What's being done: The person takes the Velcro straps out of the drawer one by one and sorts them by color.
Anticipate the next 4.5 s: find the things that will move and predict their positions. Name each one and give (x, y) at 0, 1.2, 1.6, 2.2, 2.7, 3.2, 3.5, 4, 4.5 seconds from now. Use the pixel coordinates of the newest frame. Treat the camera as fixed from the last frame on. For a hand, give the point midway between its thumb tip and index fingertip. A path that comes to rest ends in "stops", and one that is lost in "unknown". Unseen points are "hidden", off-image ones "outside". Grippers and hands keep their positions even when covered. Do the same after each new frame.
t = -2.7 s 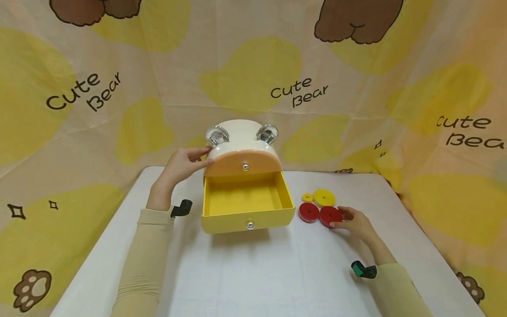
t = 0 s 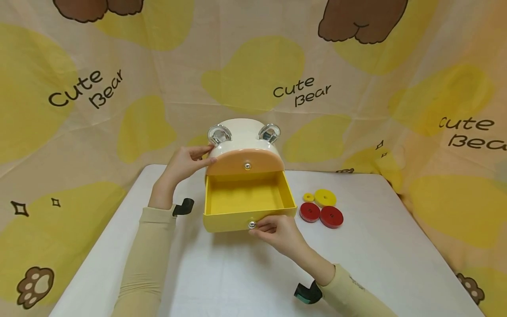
yellow drawer: (249, 203) (247, 192) (247, 188) (245, 185) stops
right hand: (249, 233) (245, 209) (245, 201) (244, 194) (243, 190) (242, 189) (245, 188) (249, 201) (241, 207)

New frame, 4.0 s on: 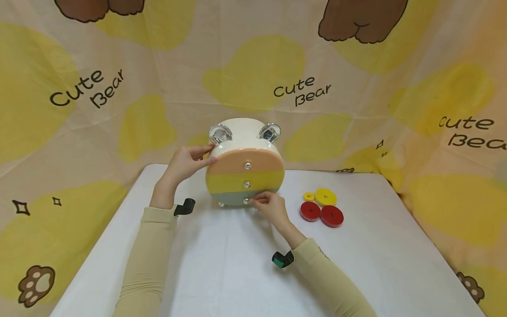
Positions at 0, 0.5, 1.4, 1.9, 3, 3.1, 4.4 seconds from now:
green drawer: (245, 198) (245, 198) (245, 198) (244, 198) (247, 201) (247, 202) (249, 211)
right hand: (249, 201) (242, 207) (240, 205) (240, 205) (242, 214) (242, 215) (246, 234)

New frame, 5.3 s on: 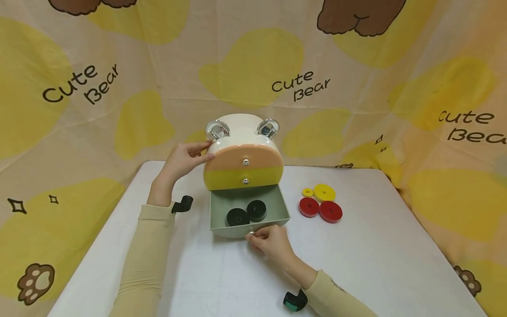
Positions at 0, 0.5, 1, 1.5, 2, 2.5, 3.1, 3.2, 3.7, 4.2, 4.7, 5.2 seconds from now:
right hand: (245, 241) (245, 248) (245, 250) (256, 242) (260, 209) (254, 202) (248, 207) (248, 208) (248, 213) (250, 219) (252, 216) (254, 212)

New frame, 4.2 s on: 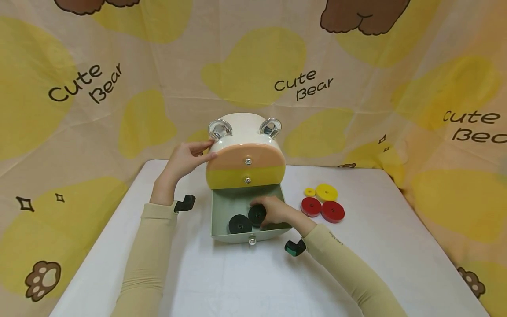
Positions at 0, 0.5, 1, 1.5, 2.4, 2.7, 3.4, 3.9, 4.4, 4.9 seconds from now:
smaller black Velcro roll: (257, 214) (259, 213) (262, 210) (271, 206) (288, 203) (296, 203) (307, 214) (313, 225) stops
right hand: (252, 218) (254, 215) (256, 211) (265, 206) (282, 203) (290, 204) (302, 215) (308, 224) stops

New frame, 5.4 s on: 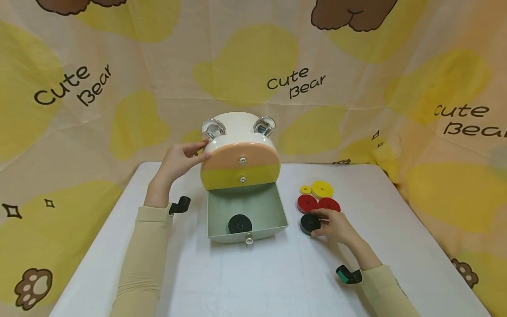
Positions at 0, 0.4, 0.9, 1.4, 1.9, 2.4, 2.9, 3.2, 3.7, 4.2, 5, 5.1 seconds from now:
larger black Velcro roll: (240, 225) (240, 225) (240, 225) (240, 225) (240, 225) (240, 225) (237, 223) (237, 222) (238, 221) (241, 218) (256, 211) (258, 210)
right hand: (308, 223) (307, 213) (284, 206) (259, 206) (246, 216) (242, 223) (235, 223) (235, 223) (235, 223) (239, 219) (253, 212) (254, 211)

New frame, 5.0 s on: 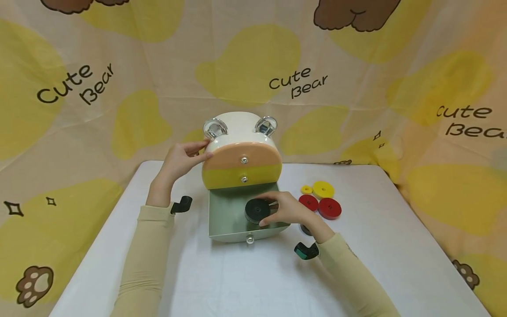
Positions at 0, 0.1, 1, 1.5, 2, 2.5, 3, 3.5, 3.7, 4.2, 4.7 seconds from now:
larger black Velcro roll: (257, 210) (259, 210) (294, 205) (310, 208) (325, 216) (335, 223) (337, 229) stops
right hand: (254, 212) (256, 211) (292, 207) (308, 208) (323, 217) (333, 224) (335, 229) (334, 229) (334, 229) (334, 229) (335, 224)

